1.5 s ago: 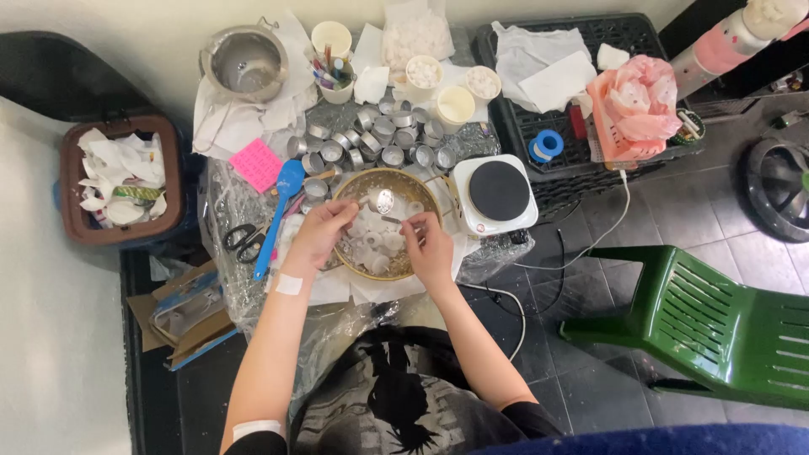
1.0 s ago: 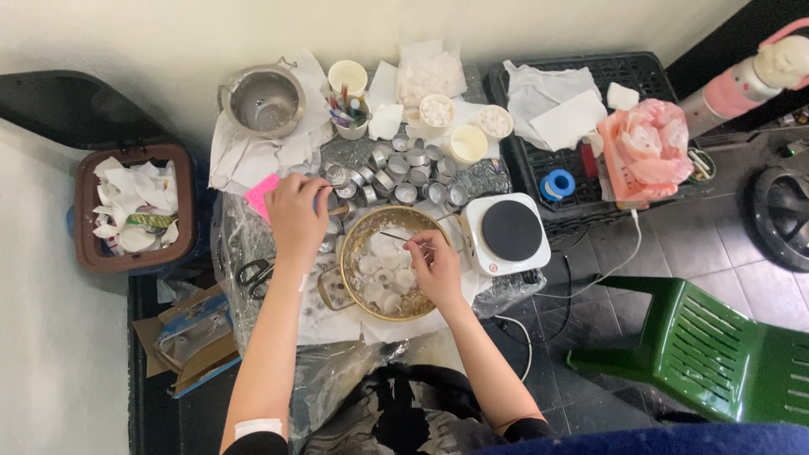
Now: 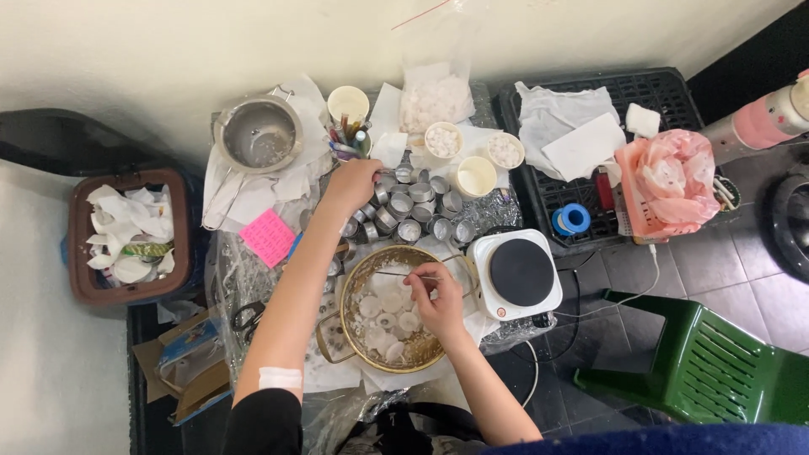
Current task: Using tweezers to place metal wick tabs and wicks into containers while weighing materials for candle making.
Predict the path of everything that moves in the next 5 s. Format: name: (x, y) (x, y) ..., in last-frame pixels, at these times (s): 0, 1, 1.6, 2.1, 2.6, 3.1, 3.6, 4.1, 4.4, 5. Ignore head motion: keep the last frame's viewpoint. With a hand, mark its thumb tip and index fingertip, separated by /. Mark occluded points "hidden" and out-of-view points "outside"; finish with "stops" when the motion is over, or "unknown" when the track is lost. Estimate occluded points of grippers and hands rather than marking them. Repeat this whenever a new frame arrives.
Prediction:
metal tweezers: (328, 227) (360, 258) (384, 287) (388, 297) (384, 302) (382, 304) (306, 281) (312, 270) (323, 255) (307, 274)
thin metal spatula: (404, 276) (434, 263) (444, 262) (445, 273) (466, 282) (489, 291) (514, 301) (439, 247) (411, 240) (441, 228)
aluminum tealight cup with wax residue: (378, 181) (382, 261) (419, 282) (406, 290) (500, 285) (527, 277) stops
left hand: (370, 179)/(376, 178) (371, 255)/(364, 251) (409, 306)/(403, 276) (406, 311)/(395, 290) (393, 317)/(397, 301) (368, 309)/(368, 314) (308, 289)/(303, 285) (306, 283)/(302, 280) (318, 262)/(315, 258) (297, 284)/(291, 282)
right hand: (412, 277)/(418, 273) (422, 283)/(419, 280) (434, 285)/(440, 293) (413, 304)/(435, 297) (487, 298)/(508, 277) (520, 288)/(540, 276) (539, 291)/(508, 284) (445, 249)/(440, 242) (418, 240)/(412, 230) (450, 235)/(443, 225)

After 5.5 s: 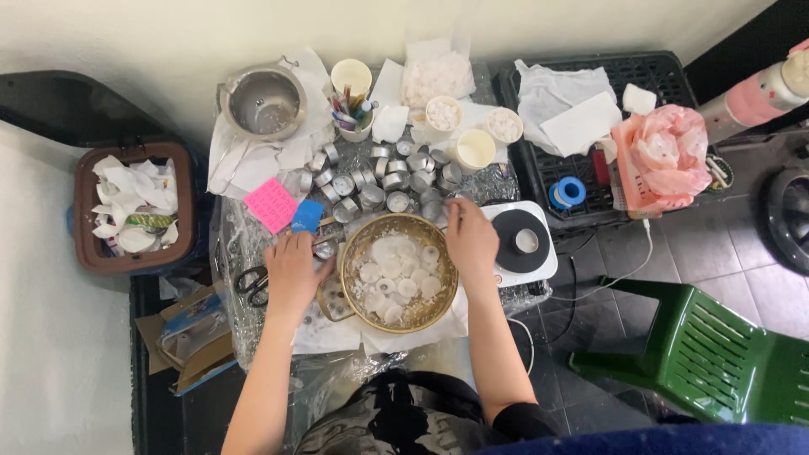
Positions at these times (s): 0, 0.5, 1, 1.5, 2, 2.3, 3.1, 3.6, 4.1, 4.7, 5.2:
metal tweezers: (324, 239) (323, 234) (316, 227) (341, 154) (338, 215) (374, 249) (378, 244) (375, 250) stops
thin metal spatula: (451, 202) (461, 199) (449, 191) (462, 197) (472, 198) (460, 233) (428, 247) (420, 247) (418, 249) (506, 246) (553, 246)
aluminum tealight cup: (325, 249) (324, 249) (319, 241) (347, 169) (345, 181) stops
left hand: (332, 258)/(312, 244) (331, 262)/(313, 240) (325, 257)/(301, 232) (359, 183)/(333, 157) (352, 232)/(336, 215) (364, 259)/(360, 254) (366, 256)/(368, 245) (372, 261)/(370, 251) (367, 259)/(368, 251) (367, 265)/(367, 256) (370, 266)/(372, 256)
right hand: (459, 206)/(456, 203) (469, 202)/(462, 195) (463, 192)/(462, 190) (472, 195)/(473, 194) (479, 200)/(480, 196) (473, 240)/(471, 235) (428, 249)/(438, 246) (426, 252)/(435, 250) (424, 254)/(432, 251) (529, 250)/(513, 247) (570, 250)/(556, 246)

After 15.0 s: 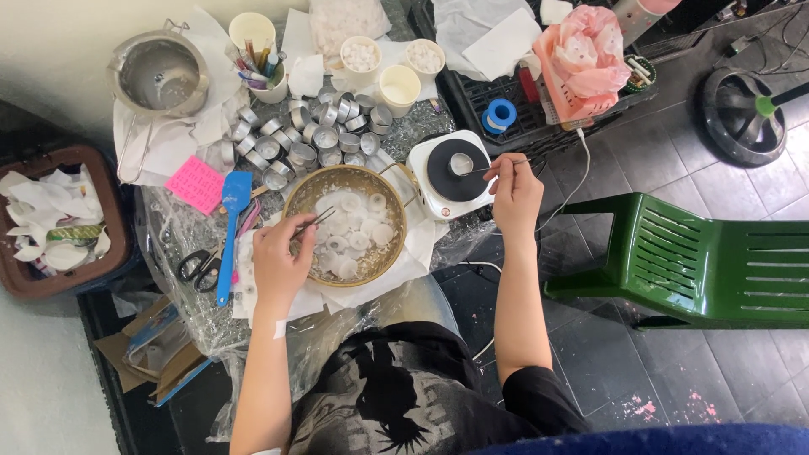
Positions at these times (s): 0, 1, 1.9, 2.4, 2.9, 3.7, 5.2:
metal tweezers: (319, 219) (341, 226) (253, 220) hidden hidden (262, 253) (262, 253)
thin metal spatula: (490, 168) (447, 225) (260, 210) hidden hidden (270, 271) (270, 271)
crumpled white tissue: (305, 76) (305, 76) (305, 76) (326, 93) (312, 97) (493, 206) (459, 214)
left hand: (314, 230)/(312, 220) (336, 238)/(336, 224) (274, 233)/(277, 231) (288, 256)/(283, 257) (317, 134)/(284, 105) (398, 251)/(393, 225) (357, 243)/(350, 226)
right hand: (505, 158)/(494, 165) (466, 214)/(457, 211) (347, 228)/(341, 216) (336, 93)/(327, 67) (329, 95)/(330, 84) (492, 208)/(504, 194) (463, 227)/(455, 216)

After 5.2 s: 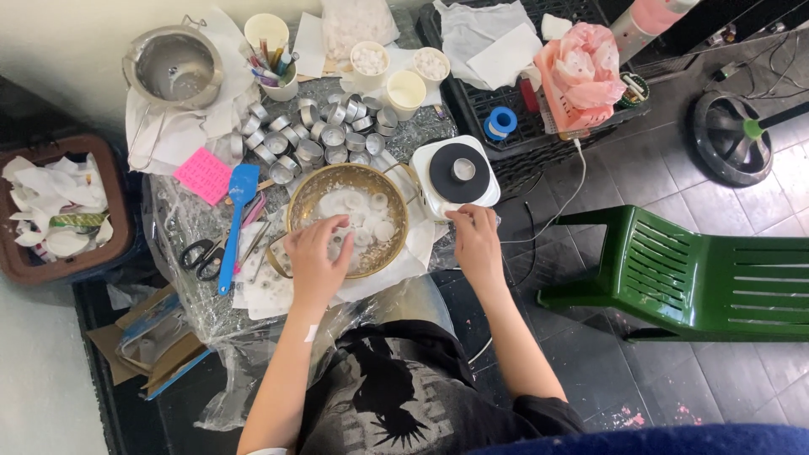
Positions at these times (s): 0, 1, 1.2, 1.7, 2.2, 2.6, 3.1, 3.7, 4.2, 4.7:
crumpled white tissue: (453, 211) (451, 179) (483, 202) (461, 224) (526, 191) (501, 172) (499, 184) (498, 165) (465, 137) (426, 150)
left hand: (352, 237)/(346, 220) (348, 239)/(342, 224) (350, 239)/(344, 223) (395, 248)/(392, 232) (385, 243)/(381, 227) stops
right hand: (456, 226)/(449, 215) (471, 183)/(478, 180) (506, 201)/(513, 196) (484, 219)/(482, 209) (532, 193)/(543, 184) (507, 183)/(514, 173) (504, 180)/(506, 183) (500, 168)/(506, 165) (477, 140)/(479, 130) (439, 147)/(436, 138)

